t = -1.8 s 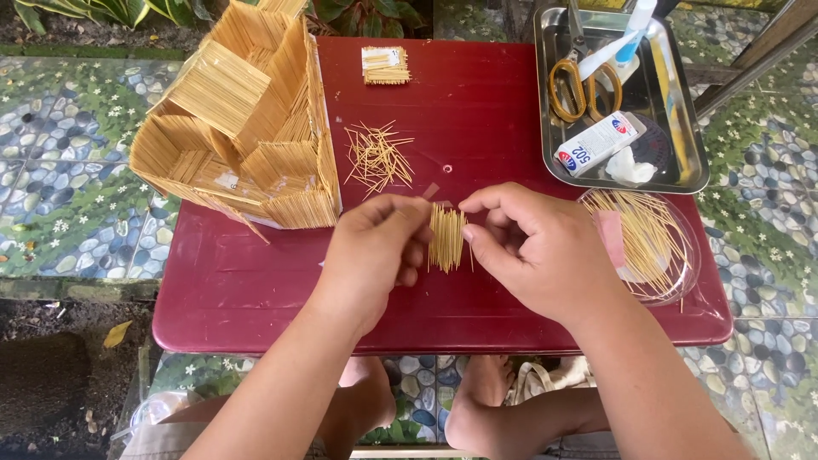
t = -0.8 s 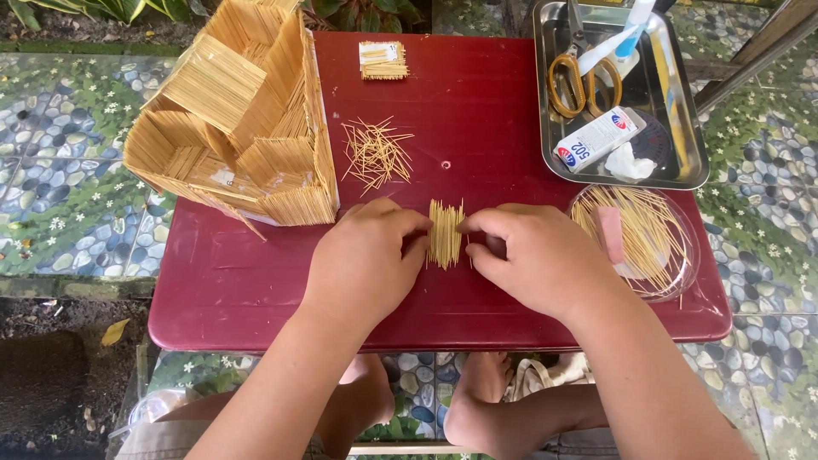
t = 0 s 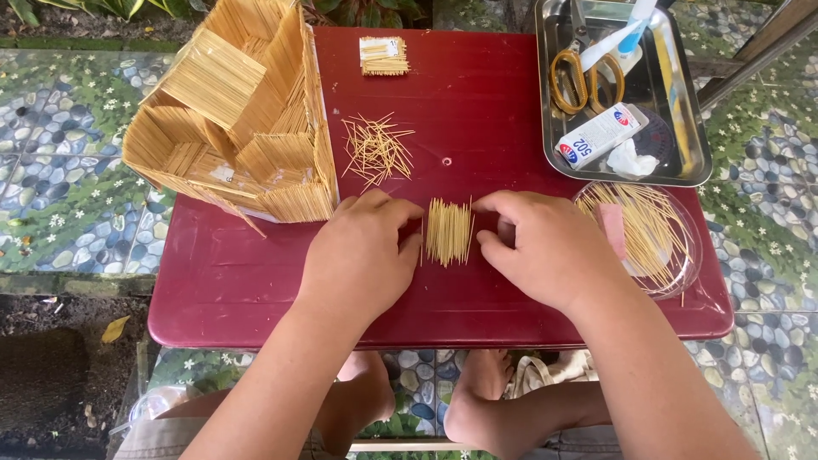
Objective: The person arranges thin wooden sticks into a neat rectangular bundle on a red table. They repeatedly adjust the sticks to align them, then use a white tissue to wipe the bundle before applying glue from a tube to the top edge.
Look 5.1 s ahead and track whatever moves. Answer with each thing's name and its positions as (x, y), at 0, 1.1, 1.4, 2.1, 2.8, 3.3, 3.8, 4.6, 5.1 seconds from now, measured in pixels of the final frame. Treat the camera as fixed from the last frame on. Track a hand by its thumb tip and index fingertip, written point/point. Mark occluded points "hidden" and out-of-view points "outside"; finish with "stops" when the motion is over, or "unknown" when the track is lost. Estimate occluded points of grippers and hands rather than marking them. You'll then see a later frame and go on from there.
left hand: (413, 239)/(416, 220) (427, 233)/(417, 210) (446, 261)/(415, 198) (434, 237)/(431, 206) (426, 241)/(431, 205) (425, 241)/(432, 209) (427, 241)/(433, 209) (431, 239)/(432, 206) (424, 228)/(431, 198)
right hand: (484, 240)/(480, 211) (486, 230)/(480, 194) (494, 240)/(477, 191) (485, 232)/(469, 205) (470, 239)/(467, 201) (470, 240)/(462, 201) (469, 239)/(465, 204) (474, 233)/(472, 201) (491, 215)/(480, 189)

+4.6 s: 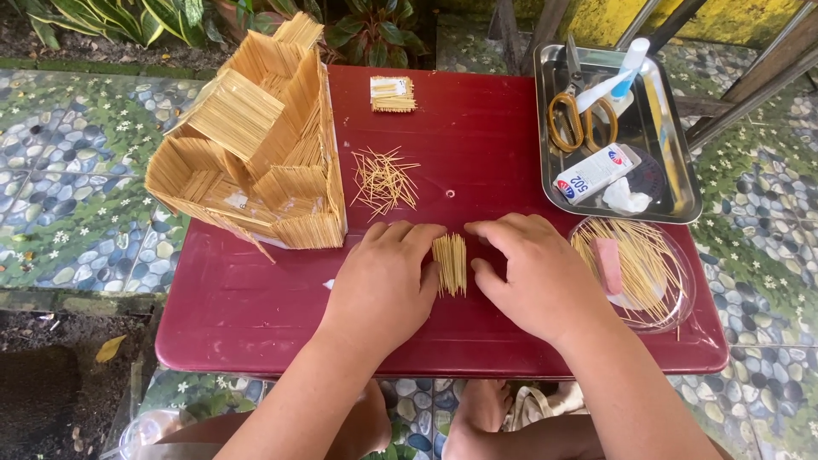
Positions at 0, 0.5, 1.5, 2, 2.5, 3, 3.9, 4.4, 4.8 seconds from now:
left hand: (434, 268)/(435, 236) (428, 258)/(434, 229) (433, 256)/(434, 238) (429, 236)/(447, 224) stops
right hand: (476, 264)/(473, 232) (491, 247)/(482, 222) (477, 249)/(465, 236) (481, 225)/(481, 247) (486, 227)/(478, 240) (487, 227)/(469, 236) (475, 236)/(462, 245) (625, 195)/(611, 174) (634, 205)/(623, 195)

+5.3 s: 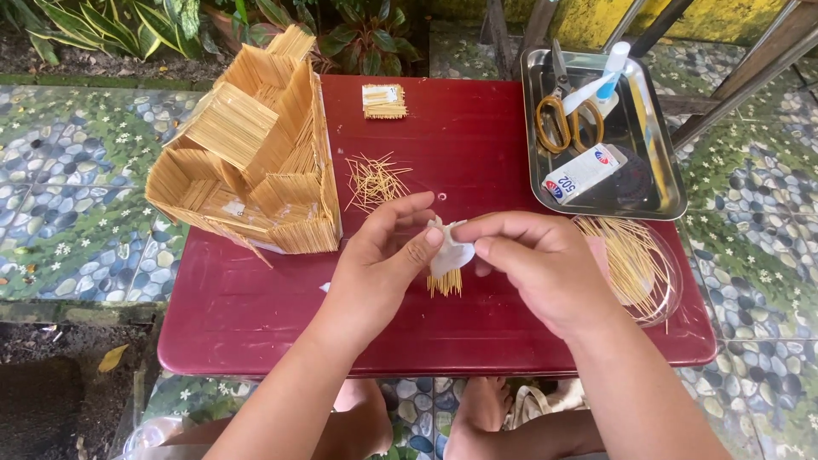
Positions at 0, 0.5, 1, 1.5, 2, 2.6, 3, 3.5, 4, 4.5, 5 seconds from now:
crumpled white tissue: (449, 250) (465, 260) (452, 253) (459, 260) (454, 282) (448, 277) (450, 281) (461, 298) (463, 294) (464, 269) (446, 277)
left hand: (437, 236)/(434, 200) (452, 249)/(461, 240) (437, 241)/(438, 251) (445, 260)/(448, 258) (450, 264)/(460, 265) (455, 256)/(451, 276) (446, 250)/(451, 264) (445, 262)/(447, 263) (442, 261)/(445, 271) (437, 250)/(446, 257) (453, 266)/(448, 261)
right hand: (477, 245)/(455, 233) (462, 259)/(448, 215) (469, 246)/(449, 226) (470, 241)/(452, 222) (468, 241)/(455, 250) (472, 238)/(466, 249) (466, 241)/(462, 249) (455, 252)/(451, 256) (457, 240)/(449, 253) (472, 216)/(465, 232) (456, 241)/(451, 244)

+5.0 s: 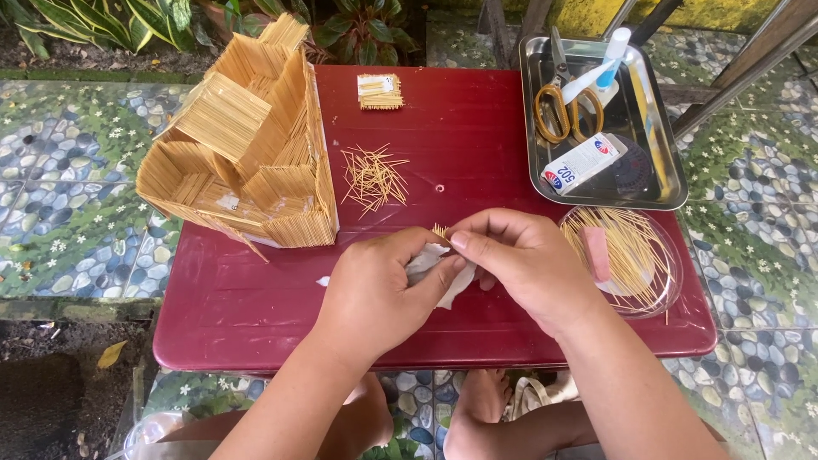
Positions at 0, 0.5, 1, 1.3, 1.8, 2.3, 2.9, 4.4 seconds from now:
crumpled white tissue: (442, 271) (435, 267) (445, 273) (442, 266) (435, 260) (433, 261) (435, 261) (429, 252)
small white tissue scrap: hidden hidden hidden hidden (498, 227) (486, 236) (496, 249) hidden
left hand: (450, 260)/(445, 255) (447, 268)/(449, 262) (429, 249)/(436, 255) (430, 243)/(434, 254) (421, 235)/(429, 248) (424, 236)/(432, 246) (424, 235)/(437, 243) (420, 228)/(432, 234)
right hand: (453, 234)/(448, 237) (457, 249)/(452, 255) (473, 216)/(465, 226) (471, 219)/(462, 224) (492, 201)/(482, 208) (499, 210)/(464, 213) (486, 227)/(459, 218) (476, 220)/(472, 233)

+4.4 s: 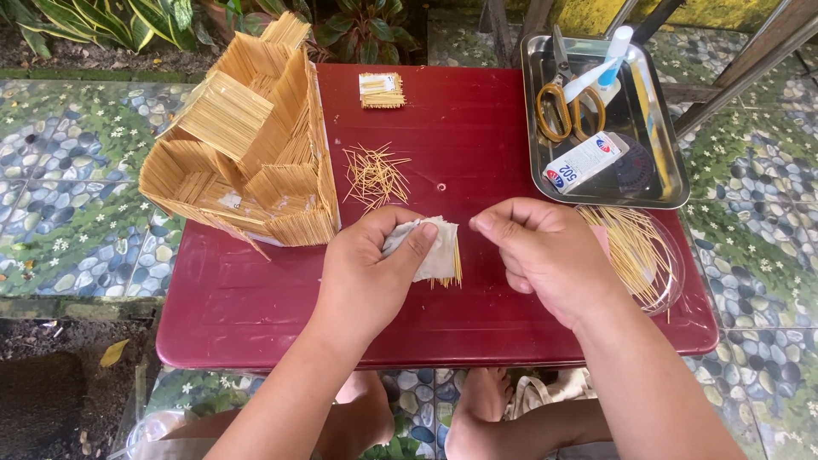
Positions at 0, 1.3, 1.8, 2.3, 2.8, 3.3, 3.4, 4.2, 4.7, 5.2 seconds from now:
crumpled white tissue: (432, 249) (438, 245) (653, 168) (639, 168) stops
small white tissue scrap: hidden hidden hidden hidden (500, 241) (481, 272) (481, 273) (440, 233) (445, 239) (446, 230)
left hand: (422, 226)/(434, 232) (435, 228)/(442, 218) (425, 230)/(425, 211) (424, 231)/(430, 221) (436, 234)/(434, 213) (468, 270)/(466, 257) (468, 270)/(467, 260) (420, 225)/(429, 233) (425, 235)/(435, 239) (430, 240)/(436, 229)
right hand: (479, 218)/(474, 231) (464, 238)/(458, 236) (712, 159)/(703, 162) (610, 151)/(590, 159) (504, 185)/(446, 219) (486, 195)/(426, 235) (483, 200)/(424, 241) (449, 240)/(443, 250) (462, 246)/(454, 254) (459, 229)/(446, 240)

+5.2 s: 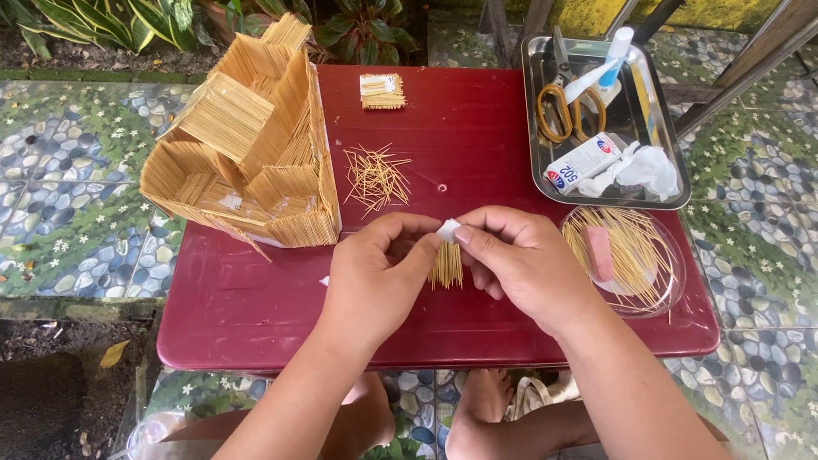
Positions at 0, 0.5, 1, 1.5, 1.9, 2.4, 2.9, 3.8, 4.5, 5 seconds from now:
right hand: (461, 230)/(448, 240) (456, 235)/(445, 242) (457, 238)/(451, 226) (454, 233)/(449, 220) (457, 231)/(453, 222) (466, 239)/(455, 235) (459, 244)/(451, 249) (461, 238)/(451, 239) (600, 97)/(603, 99) (586, 82)/(592, 99)

